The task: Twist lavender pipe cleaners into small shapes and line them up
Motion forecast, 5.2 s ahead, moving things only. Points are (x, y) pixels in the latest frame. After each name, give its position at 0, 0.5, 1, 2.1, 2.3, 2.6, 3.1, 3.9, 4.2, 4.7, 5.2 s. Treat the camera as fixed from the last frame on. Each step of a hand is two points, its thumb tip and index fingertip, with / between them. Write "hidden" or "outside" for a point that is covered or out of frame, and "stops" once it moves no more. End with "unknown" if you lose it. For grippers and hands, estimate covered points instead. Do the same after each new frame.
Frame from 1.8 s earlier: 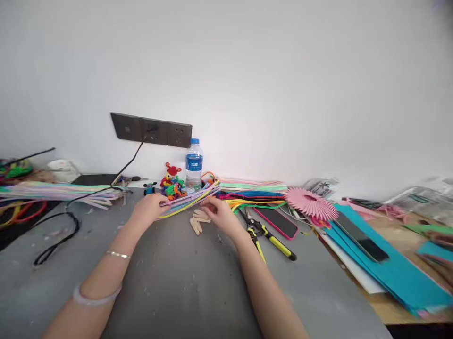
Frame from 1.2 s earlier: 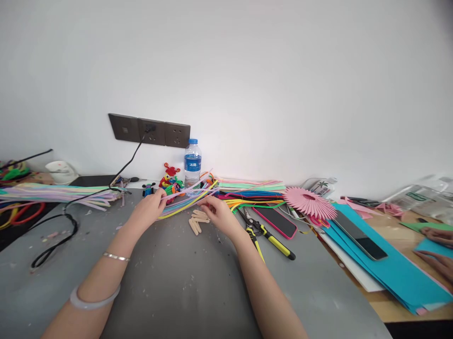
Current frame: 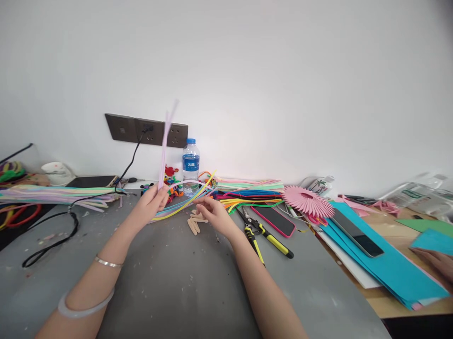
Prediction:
bunch of lavender pipe cleaners: (164, 155) (209, 196) (209, 205) (224, 208) (224, 208) (225, 208) (223, 207) (208, 207) (207, 206) (205, 206) (216, 202)
pale lilac pipe cleaner: hidden hidden hidden hidden hidden hidden hidden (178, 176) (184, 184) (196, 215) (164, 173)
left hand: (169, 187)/(165, 198) (196, 219)/(192, 234) (192, 212)/(194, 222) (175, 211)/(178, 210) (177, 207)/(179, 208) (180, 206)/(183, 205) (172, 210)/(176, 208) (171, 193)/(172, 195) (180, 197)/(184, 199) (202, 215)/(198, 223) (155, 183)/(160, 180)
right hand: (197, 206)/(192, 204) (214, 191)/(207, 186) (214, 189)/(212, 200) (227, 182)/(226, 197) (226, 183)/(226, 198) (227, 182)/(227, 198) (224, 184)/(223, 198) (207, 193)/(199, 199) (205, 195)/(195, 196) (202, 198)/(194, 201) (221, 187)/(213, 189)

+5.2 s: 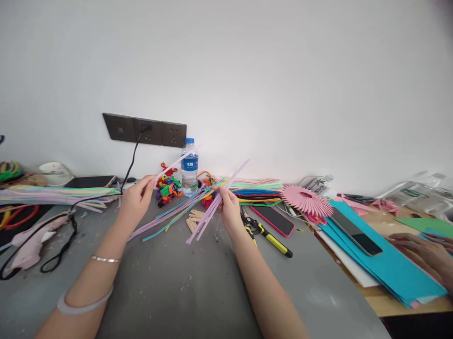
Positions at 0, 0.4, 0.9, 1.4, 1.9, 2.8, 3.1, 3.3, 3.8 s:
bunch of lavender pipe cleaners: (215, 202) (216, 201) (216, 201) (216, 203) (214, 205) (211, 206) (206, 209) (206, 206) (218, 206)
pale lilac pipe cleaner: (163, 172) (134, 164) (140, 191) (136, 196) stops
left hand: (153, 182)/(159, 180) (135, 181)/(140, 178) (144, 191)/(146, 184) (173, 211)/(177, 209) (171, 208)/(173, 209) (177, 195)/(180, 199) (193, 209)/(196, 215) (194, 212)/(195, 222) (172, 211)/(175, 209)
right hand: (220, 186)/(212, 188) (222, 186)/(213, 190) (221, 186)/(214, 193) (221, 186)/(217, 196) (216, 188)/(209, 200) (205, 194)/(202, 207) (198, 201)/(199, 205) (203, 196)/(202, 208) (217, 186)/(218, 202)

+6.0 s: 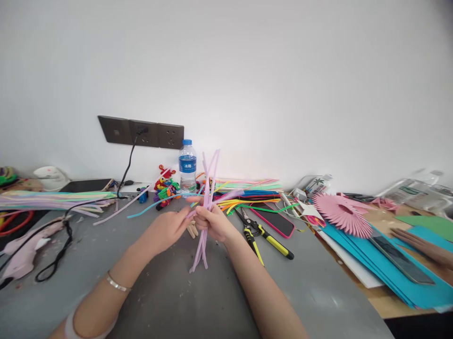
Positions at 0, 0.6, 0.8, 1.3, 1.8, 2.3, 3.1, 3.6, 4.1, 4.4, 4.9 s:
bunch of lavender pipe cleaners: (207, 210) (226, 211) (219, 207) (189, 221) (170, 215) (198, 258) (202, 258) (196, 259) stops
bundle of mixed pastel pipe cleaners: (246, 185) (246, 185) (246, 185) (246, 185) (246, 185) (246, 180) (248, 212) (244, 223) (248, 225) stops
left hand: (189, 214)/(189, 217) (183, 208)/(186, 210) (181, 204)/(184, 203) (201, 218)/(194, 226) (179, 212)/(165, 228) (194, 267)/(189, 268) (200, 269)/(207, 259) (205, 217)/(203, 222) (206, 222)/(208, 219) (208, 223)/(211, 219) (209, 217)/(206, 220)
right hand: (197, 207)/(190, 205) (237, 180)/(234, 194) (232, 181)/(224, 200) (197, 204)/(185, 211) (239, 185)/(230, 178) (236, 184)/(231, 178) (218, 222)/(211, 200) (204, 238)/(208, 218) (205, 238)/(211, 221) (206, 237)/(211, 220) (207, 233)/(208, 216)

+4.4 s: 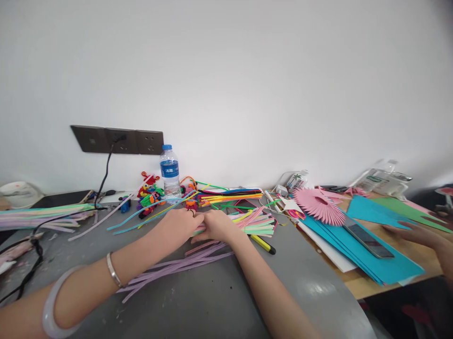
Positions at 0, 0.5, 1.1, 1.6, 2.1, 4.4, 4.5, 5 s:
bundle of mixed pastel pipe cleaners: (228, 225) (227, 225) (220, 228) (217, 226) (215, 224) (209, 238) (217, 244) (210, 247)
single lavender pipe cleaner: hidden hidden hidden hidden hidden (195, 219) (186, 271) (170, 292)
left hand: (192, 227)/(195, 223) (192, 221)/(189, 224) (183, 230)/(185, 229) (184, 231)/(183, 226) (183, 232)/(183, 230) (185, 231)/(186, 234) (182, 228)/(185, 234) (172, 223)/(185, 225)
right hand: (190, 242)/(196, 224) (191, 238)/(192, 220) (194, 224)/(196, 227) (196, 224)/(196, 228) (195, 228)/(194, 231) (187, 258)/(188, 266) (164, 285)/(165, 288) (137, 314)/(135, 291)

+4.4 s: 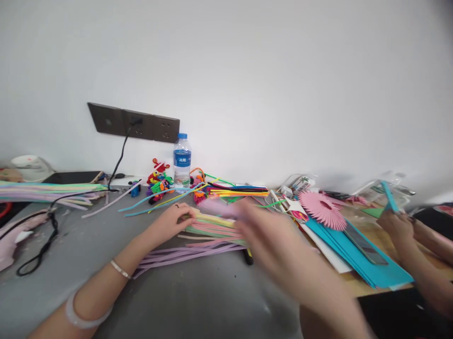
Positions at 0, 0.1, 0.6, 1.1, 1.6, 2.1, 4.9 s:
bundle of mixed pastel pipe cleaners: (228, 228) (237, 234) (235, 235) (235, 229) (227, 206) (223, 213) (239, 163)
single lavender pipe cleaner: (219, 208) (204, 256) (182, 274) (187, 271) stops
left hand: (195, 219)/(195, 222) (193, 216)/(195, 222) (185, 211)/(195, 214) (180, 201)/(189, 198) (168, 190)/(187, 190) (190, 216)/(193, 210) (101, 248)/(100, 252)
right hand: (210, 244)/(210, 252) (182, 266)/(182, 269) (149, 290)/(147, 270) (206, 225)/(205, 211) (224, 209)/(214, 201) (227, 219)/(220, 214) (227, 159)/(221, 156)

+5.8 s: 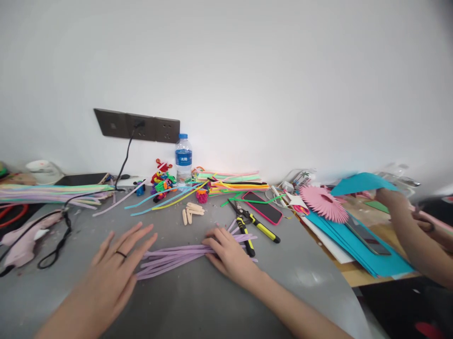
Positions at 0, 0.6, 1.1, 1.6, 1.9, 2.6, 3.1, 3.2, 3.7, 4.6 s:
bunch of lavender pipe cleaners: (191, 253) (184, 236) (192, 196) (188, 197) (186, 193) stops
single lavender pipe cleaner: hidden hidden hidden hidden hidden (194, 169) (210, 185) (215, 185) (215, 183) (209, 181)
left hand: (134, 267)/(161, 240) (171, 240)/(177, 242) (184, 200)/(180, 205) (183, 199)/(182, 198) (178, 194)/(179, 194) (172, 185)/(176, 183) (187, 187)/(186, 186) (187, 186)/(186, 185) (190, 187)/(189, 192) (197, 204)/(196, 210)
right hand: (208, 252)/(202, 245) (186, 248)/(191, 237) (205, 199)/(210, 195) (200, 193)/(199, 194) (204, 187)/(201, 189) (198, 189)/(195, 184) (212, 180)/(208, 185) (205, 183)/(203, 186) (198, 189)/(197, 191) (202, 193)/(202, 194)

